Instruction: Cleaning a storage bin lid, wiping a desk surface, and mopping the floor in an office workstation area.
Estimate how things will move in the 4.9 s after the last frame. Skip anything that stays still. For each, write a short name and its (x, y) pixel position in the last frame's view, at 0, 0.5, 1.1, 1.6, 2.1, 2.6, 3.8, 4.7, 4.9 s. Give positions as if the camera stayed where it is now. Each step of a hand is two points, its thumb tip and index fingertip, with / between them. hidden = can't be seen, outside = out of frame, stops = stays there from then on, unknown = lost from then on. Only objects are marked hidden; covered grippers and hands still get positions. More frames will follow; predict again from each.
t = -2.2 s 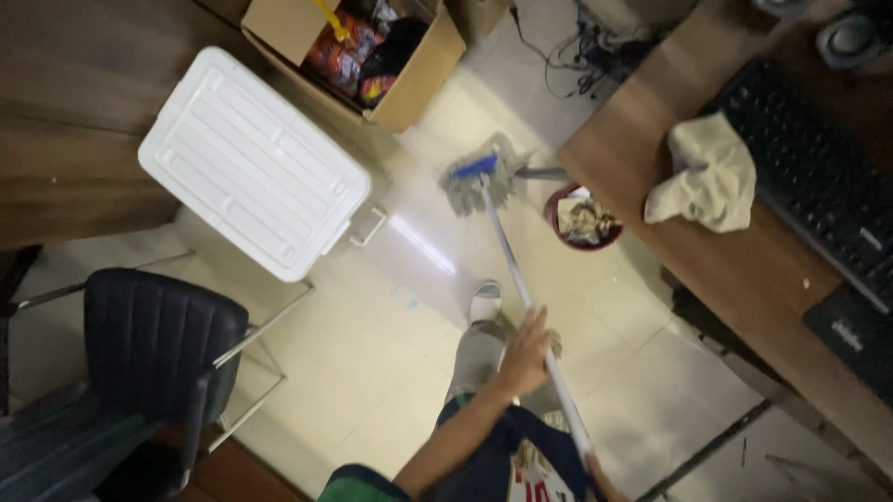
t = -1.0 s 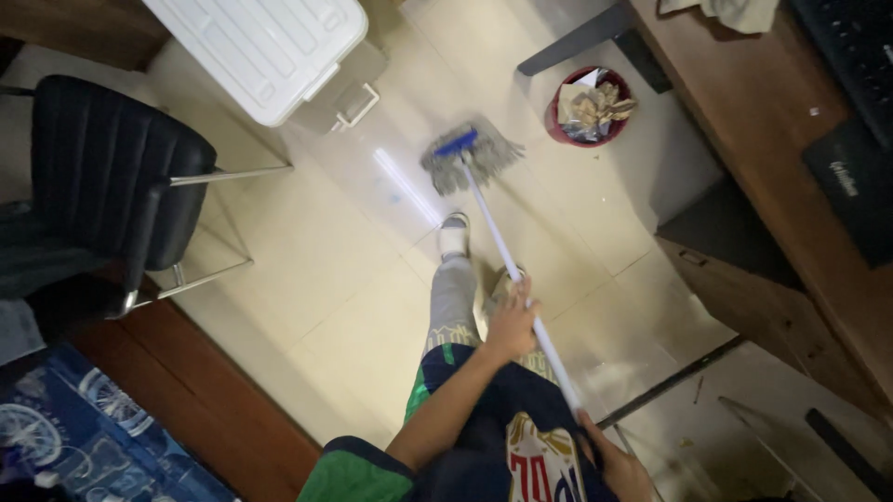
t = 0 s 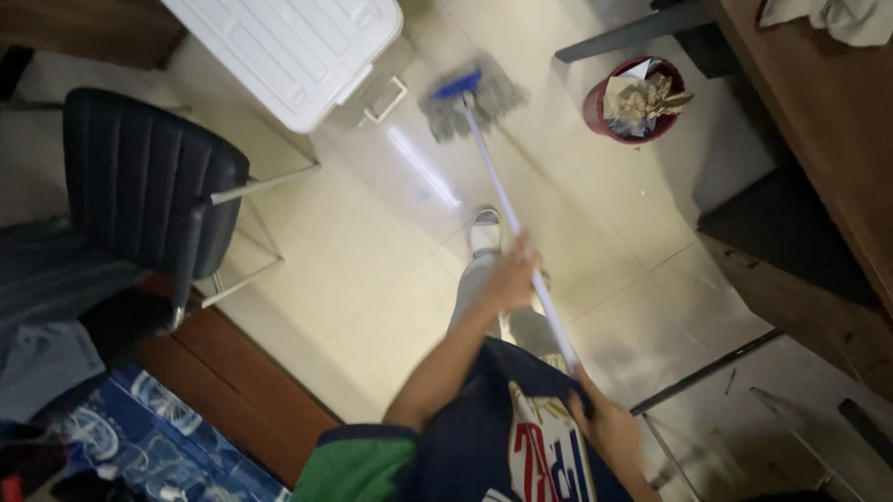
string mop with white and blue handle: (500, 191) (524, 267) (492, 284) (491, 303) (456, 267) (518, 319) (507, 326) (541, 337) (609, 386)
left hand: (540, 283)/(538, 260) (563, 329)/(559, 305) (552, 334)/(543, 322) (546, 392)/(545, 369) (498, 333)/(490, 323) (588, 406)/(575, 392) (561, 411)/(559, 402) (578, 370)/(553, 364) (629, 404)/(599, 397)
right hand: (571, 399)/(581, 362) (622, 458)/(627, 419) (617, 457)/(614, 428) outside/(603, 471) (541, 457)/(539, 416) outside/(648, 497) outside outside outside

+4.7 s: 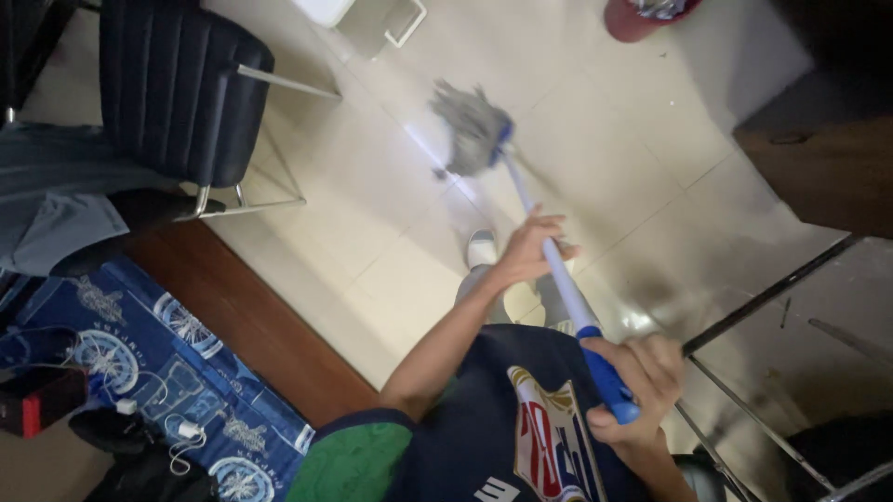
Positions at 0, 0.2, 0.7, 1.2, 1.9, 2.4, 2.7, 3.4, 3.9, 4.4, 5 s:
string mop with white and blue handle: (527, 202) (599, 243) (638, 256) (595, 227) (452, 197) (476, 174) (501, 107) outside outside outside outside
left hand: (576, 256)/(550, 254) (630, 288)/(600, 287) (661, 306)/(662, 302) (629, 251)/(619, 257) (520, 229)/(514, 230) (483, 190)/(484, 163) (495, 134)/(496, 97) outside outside outside outside
right hand: (586, 404)/(592, 343) (618, 382)/(616, 362) (806, 431)/(769, 422) (787, 413)/(733, 395) (545, 349)/(541, 337) (484, 200)/(503, 205) (509, 127)/(534, 132) outside outside outside unknown

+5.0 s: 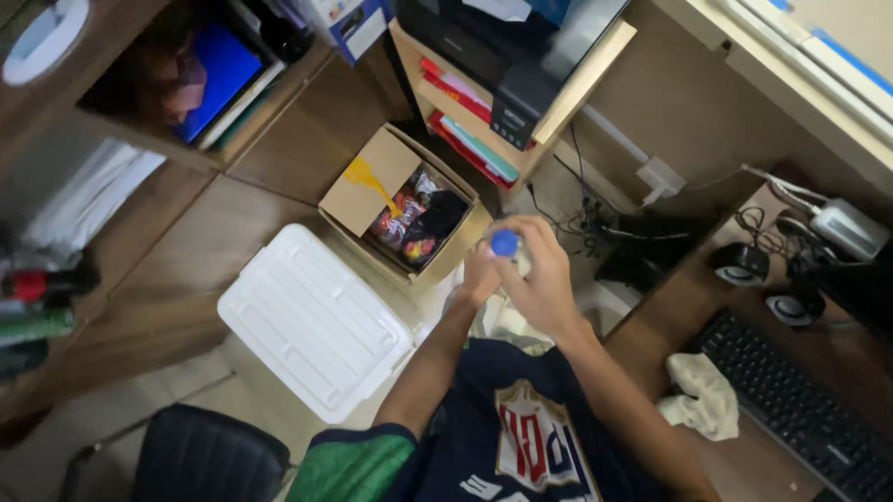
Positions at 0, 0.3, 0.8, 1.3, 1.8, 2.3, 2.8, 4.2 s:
string mop with white and blue handle: (500, 251) (500, 171) (516, 68) (567, 6) (584, 1) (595, 18) (602, 63) (495, 215)
left hand: (514, 255)/(508, 246) (508, 199)/(505, 197) (523, 121)/(520, 85) (567, 69)/(565, 18) (574, 74)/(573, 14) (567, 90)/(569, 33) (572, 111)/(573, 73) (426, 382)/(431, 363)
right hand: (498, 254)/(501, 226) (498, 157)/(515, 132) (549, 23)/(565, 14) outside outside (574, 22)/(633, 11) (592, 52)/(647, 45) (433, 369)/(439, 357)

